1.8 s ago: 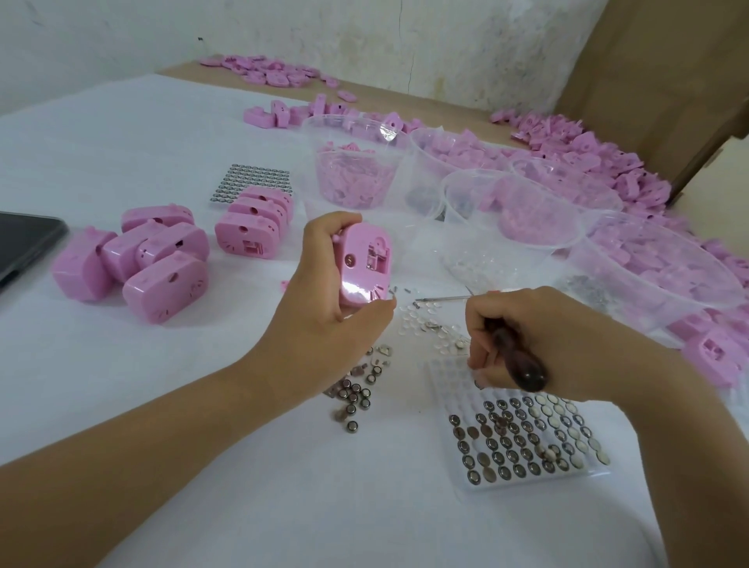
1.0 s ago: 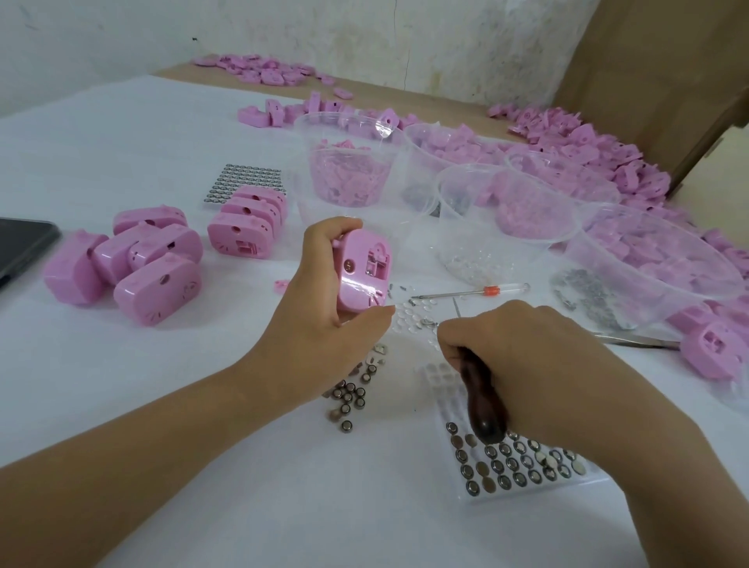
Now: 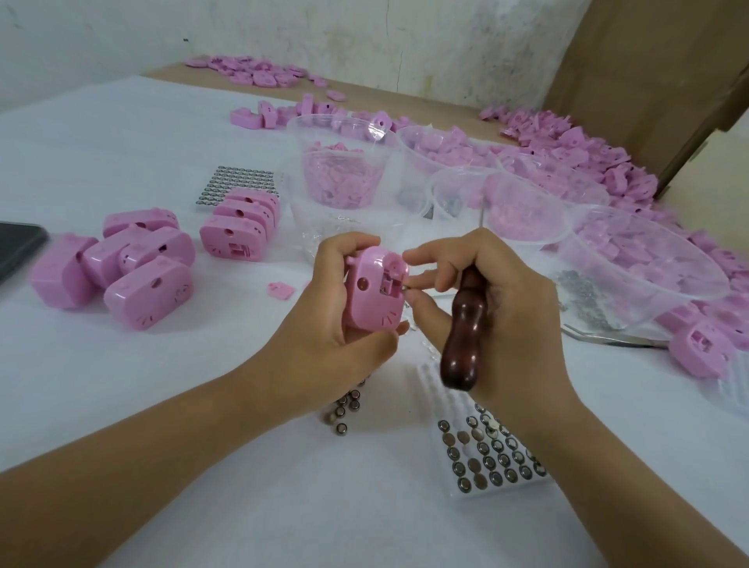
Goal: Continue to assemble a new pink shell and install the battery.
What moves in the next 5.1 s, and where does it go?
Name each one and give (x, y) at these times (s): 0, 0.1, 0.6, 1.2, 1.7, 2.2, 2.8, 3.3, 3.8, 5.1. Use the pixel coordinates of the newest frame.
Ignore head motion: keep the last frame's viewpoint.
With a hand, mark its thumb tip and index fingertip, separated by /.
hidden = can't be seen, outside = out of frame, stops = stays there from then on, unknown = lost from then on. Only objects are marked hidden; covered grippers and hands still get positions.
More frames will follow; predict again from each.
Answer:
pink toy projector shell: (376, 289) (376, 289) (369, 283) (341, 259) (338, 255) (366, 278) (361, 275) (323, 246) (326, 248) (361, 279)
awl with dark wooden handle: (467, 322) (457, 328) (430, 355) (422, 379) (409, 379) (467, 327) (443, 344) (423, 391) (397, 368) (432, 348)
silver button battery: hidden hidden hidden (365, 372) (380, 326) (396, 274) (383, 262) hidden hidden hidden
left hand: (397, 333)/(390, 247) (398, 332)/(390, 245) (396, 328)/(381, 244) (368, 299)/(347, 218) (370, 292)/(343, 213) (390, 319)/(376, 238) (387, 317)/(372, 235) (357, 280)/(323, 204) (359, 284)/(327, 205) (401, 310)/(377, 247)
right hand: (412, 297)/(439, 291) (414, 296)/(419, 292) (414, 300)/(397, 298) (375, 364)/(403, 367) (371, 356)/(369, 364) (402, 275)/(450, 285) (406, 293)/(418, 309) (362, 381)/(393, 365) (370, 365)/(371, 350) (418, 294)/(419, 307)

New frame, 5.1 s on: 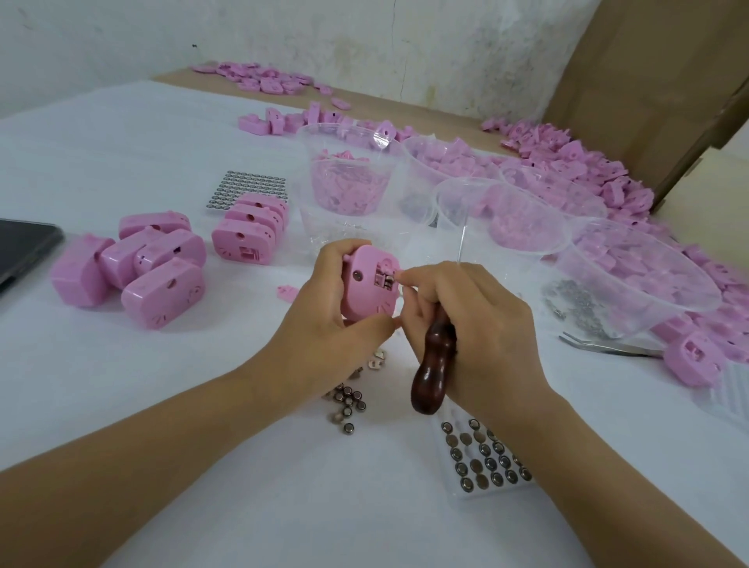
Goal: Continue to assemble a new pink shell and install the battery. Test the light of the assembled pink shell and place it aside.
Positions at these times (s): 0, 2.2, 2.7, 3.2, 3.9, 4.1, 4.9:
pink toy projector shell: (370, 283) (452, 193) (475, 210) (469, 206) (416, 228) (367, 191) (371, 172)
awl with dark wooden handle: (437, 351) outside outside (721, 197) (533, 220) (471, 291) (410, 374)
small pink battery cover: hidden hidden hidden hidden hidden (332, 291) (377, 259)
right hand: (423, 299)/(425, 312) (495, 230)/(559, 176) (531, 248)/(577, 197) (506, 201)/(513, 180) (452, 203)/(459, 214) (448, 264)/(460, 260) (318, 280)/(330, 277)

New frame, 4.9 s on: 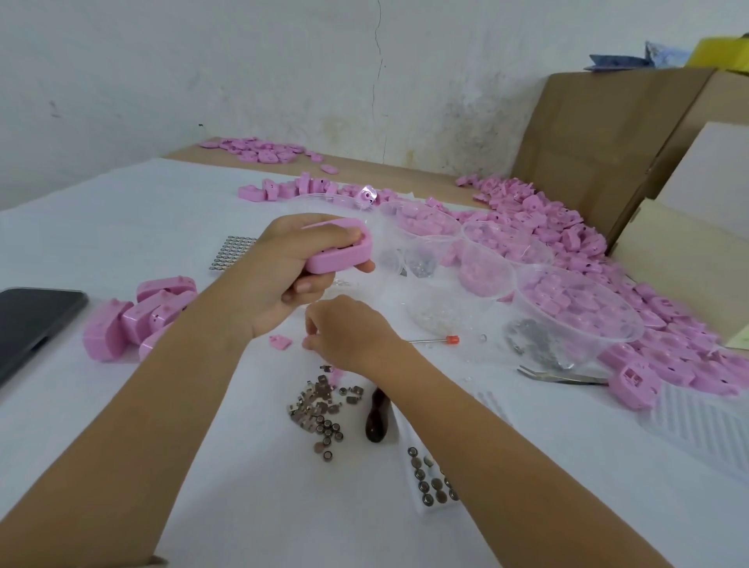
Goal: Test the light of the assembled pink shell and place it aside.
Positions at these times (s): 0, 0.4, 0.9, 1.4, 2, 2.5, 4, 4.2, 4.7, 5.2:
pink toy projector shell: (339, 245) (333, 241) (372, 279) (390, 295) (389, 301) (388, 305) (357, 279) (357, 280) (354, 280) (377, 297)
small pink battery cover: (347, 311) (366, 296) (424, 279) (410, 296) (408, 302) (404, 300) (370, 278) (370, 279) (368, 278) (389, 296)
left hand: (356, 235)/(367, 238) (344, 224)/(353, 224) (355, 256)/(378, 256) (400, 328)/(404, 274) (417, 300)/(407, 278) (427, 306)/(407, 279) (376, 280)/(374, 258) (378, 280)/(373, 257) (374, 281)/(370, 258) (397, 296)/(393, 266)
right hand: (304, 329)/(315, 325) (356, 294)/(371, 293) (422, 282)/(419, 265) (406, 292)/(417, 277) (408, 296)/(413, 288) (404, 305)/(413, 273) (380, 335)/(369, 337) (384, 335)/(374, 341) (383, 330)/(385, 335) (404, 300)/(403, 303)

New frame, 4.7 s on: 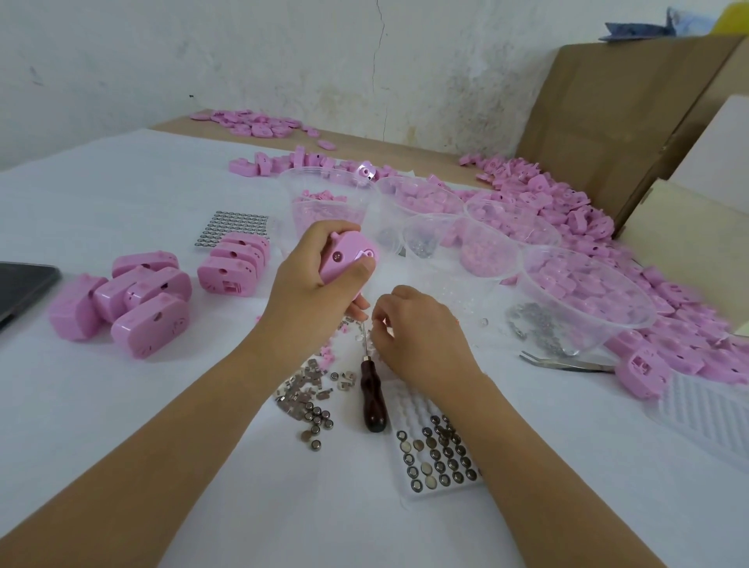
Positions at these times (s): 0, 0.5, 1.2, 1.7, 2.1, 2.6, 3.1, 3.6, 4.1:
pink toy projector shell: (348, 256) (372, 275) (374, 278) (343, 253) (343, 262) (336, 258) stops
clear screwdriver with orange collar: (438, 322) (438, 322) (438, 322) (438, 322) (437, 328) (421, 320) (428, 326) (424, 345) (402, 341)
small pink battery cover: (363, 254) (385, 274) (387, 276) (358, 249) (359, 257) (351, 254) stops
left hand: (370, 258)/(365, 232) (394, 274)/(390, 241) (396, 281)/(394, 251) (372, 253)/(367, 232) (373, 263)/(367, 247) (364, 258)/(358, 241) stops
right hand: (379, 311)/(381, 317) (402, 279)/(400, 282) (399, 278)/(398, 273) (420, 293)/(404, 282) (449, 320)/(439, 323) (419, 316)/(418, 324) (393, 335)/(405, 339) (392, 340)/(393, 347) (394, 328)/(386, 337)

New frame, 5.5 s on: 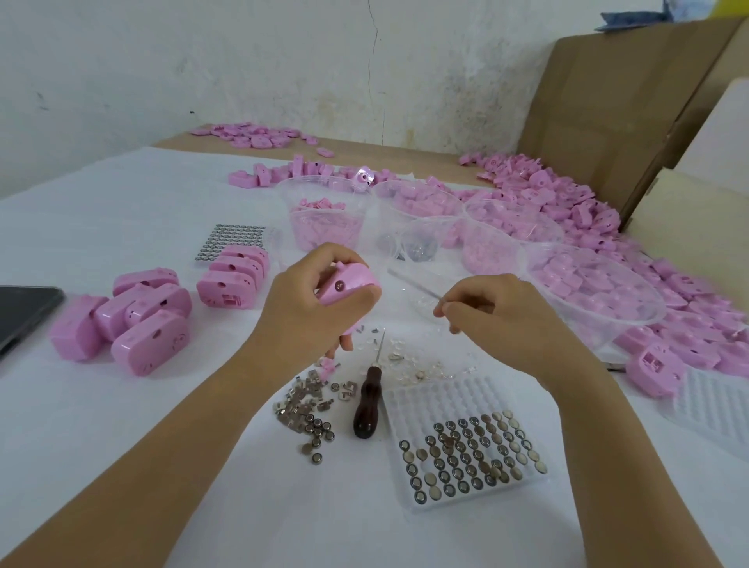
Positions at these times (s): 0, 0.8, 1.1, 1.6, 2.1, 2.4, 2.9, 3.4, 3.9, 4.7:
pink toy projector shell: (349, 285) (322, 265) (325, 266) (327, 268) (326, 268) (323, 268) (318, 266) (308, 262) (300, 260) (294, 255)
clear screwdriver with orange collar: (437, 295) (440, 270) (439, 272) (438, 274) (439, 274) (430, 277) (425, 287) (417, 285) (408, 282) (395, 278)
small pink battery cover: (364, 280) (337, 261) (341, 264) (342, 265) (341, 265) (339, 265) (332, 263) (323, 259) (313, 257) (307, 252)
left hand: (370, 286)/(366, 274) (351, 264)/(332, 238) (354, 269)/(331, 239) (356, 270)/(334, 239) (353, 271)/(332, 241) (351, 270)/(330, 244) (340, 268)/(320, 242) (329, 262)/(308, 235) (321, 260)/(303, 233) (313, 253)/(303, 230)
right hand: (444, 305)/(430, 318) (436, 276)/(441, 270) (436, 279)/(436, 273) (434, 280)/(435, 275) (433, 282)/(432, 274) (432, 272)/(428, 282) (438, 257)/(429, 309) (438, 252)/(423, 303) (424, 262)/(412, 307) (408, 285)/(404, 285)

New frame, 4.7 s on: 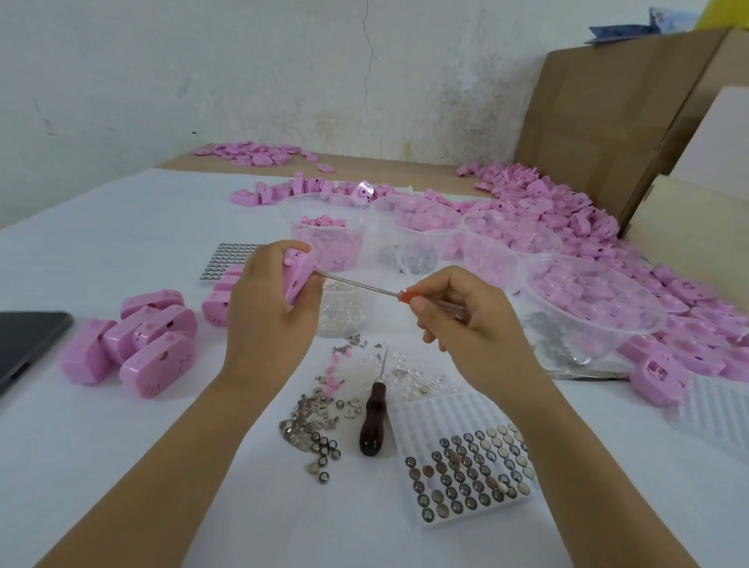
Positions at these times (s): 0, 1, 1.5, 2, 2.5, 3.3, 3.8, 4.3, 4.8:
pink toy projector shell: (297, 274) (294, 270) (299, 273) (311, 279) (313, 280) (324, 282) (335, 291) stops
clear screwdriver with orange collar: (397, 295) (388, 305) (393, 307) (399, 323) (391, 325) (385, 321) (392, 316) (386, 317) (382, 328)
small pink battery cover: (310, 271) (307, 268) (312, 269) (324, 275) (326, 274) (336, 276) hidden hidden hidden
left hand: (316, 271)/(306, 249) (310, 268)/(301, 244) (317, 269)/(309, 245) (324, 278)/(319, 253) (325, 274)/(319, 250) (327, 273)/(325, 252) (347, 286)/(340, 268) (344, 300)/(345, 276) (351, 284)/(345, 269)
right hand: (410, 300)/(405, 301) (402, 294)/(385, 316) (398, 302)/(380, 324) (399, 305)/(379, 336) (388, 320)/(376, 333) (377, 309)/(401, 355) (385, 306)/(417, 359) (380, 310)/(417, 350) (374, 321)/(397, 365)

